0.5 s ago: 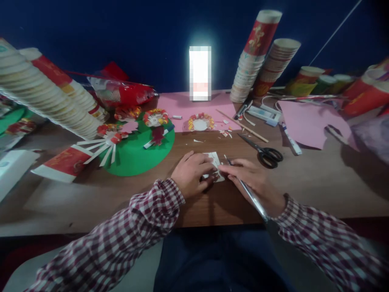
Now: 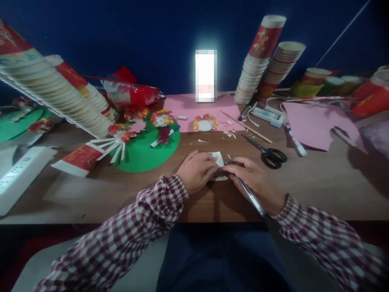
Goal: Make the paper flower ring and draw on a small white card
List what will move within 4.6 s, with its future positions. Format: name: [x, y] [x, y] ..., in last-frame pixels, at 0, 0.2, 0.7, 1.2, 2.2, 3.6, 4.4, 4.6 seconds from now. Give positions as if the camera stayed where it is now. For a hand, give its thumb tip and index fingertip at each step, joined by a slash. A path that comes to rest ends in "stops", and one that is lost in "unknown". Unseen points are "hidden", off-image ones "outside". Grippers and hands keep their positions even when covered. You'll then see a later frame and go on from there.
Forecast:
black and clear pen: [248, 191] [247, 191] [247, 192] [270, 176] [245, 197] [258, 185] [265, 176] [261, 179]
right hand: [232, 176]/[222, 169] [231, 175]/[222, 170] [231, 176]/[221, 170] [240, 168]/[231, 159] [233, 181]/[220, 174] [229, 180]/[230, 181] [235, 176]/[235, 176] [234, 177]/[234, 177]

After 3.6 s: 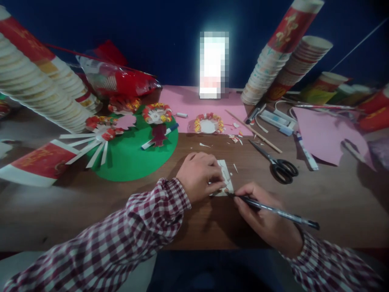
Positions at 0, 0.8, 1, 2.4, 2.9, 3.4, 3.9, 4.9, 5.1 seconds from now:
black and clear pen: [275, 211] [283, 199] [278, 203] [276, 203] [282, 210] [274, 209] [275, 209] stops
right hand: [237, 199]/[239, 200] [245, 195]/[244, 194] [244, 195]/[243, 195] [241, 197]/[241, 198] [242, 201]/[243, 201] [238, 199]/[238, 198] [238, 199]/[238, 198] [240, 198]/[241, 199] [240, 199]/[241, 199]

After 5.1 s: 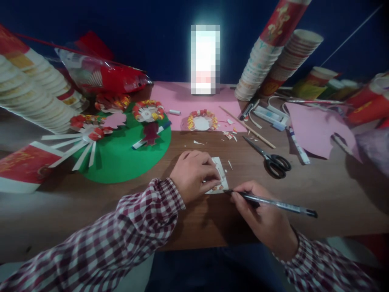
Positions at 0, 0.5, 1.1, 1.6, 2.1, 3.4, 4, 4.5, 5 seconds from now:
black and clear pen: [271, 203] [277, 196] [270, 196] [268, 195] stops

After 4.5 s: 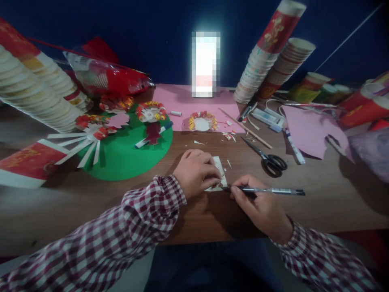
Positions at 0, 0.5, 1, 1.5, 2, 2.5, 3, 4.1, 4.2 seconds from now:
black and clear pen: [264, 191] [265, 190] [265, 190] [270, 182] [264, 192] [263, 192] [263, 192] [274, 186] [275, 197]
right hand: [234, 188]/[234, 193] [234, 188]/[234, 192] [234, 188]/[234, 192] [238, 183]/[237, 182] [234, 191]/[232, 192] [232, 190]/[230, 189] [231, 190]/[230, 190] [239, 179]/[235, 175] [240, 177]/[233, 171]

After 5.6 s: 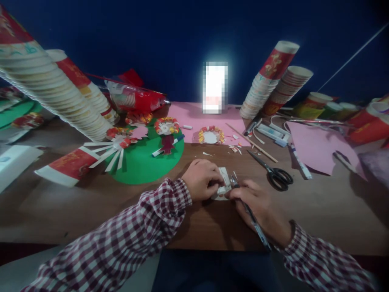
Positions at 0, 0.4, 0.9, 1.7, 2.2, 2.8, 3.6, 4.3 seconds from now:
black and clear pen: [252, 217] [259, 214] [261, 173] [255, 177] [255, 176] [256, 175] [282, 248] [265, 205]
right hand: [238, 198]/[229, 201] [242, 196]/[233, 190] [241, 177]/[237, 182] [234, 183]/[231, 188] [234, 184]/[231, 189] [234, 183]/[232, 188] [244, 231]/[241, 229] [239, 194]/[237, 192]

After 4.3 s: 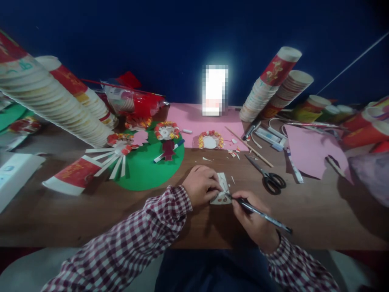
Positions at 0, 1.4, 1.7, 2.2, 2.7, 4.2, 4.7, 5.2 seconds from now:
black and clear pen: [259, 213] [251, 193] stops
right hand: [236, 201]/[234, 198] [230, 193]/[232, 197] stops

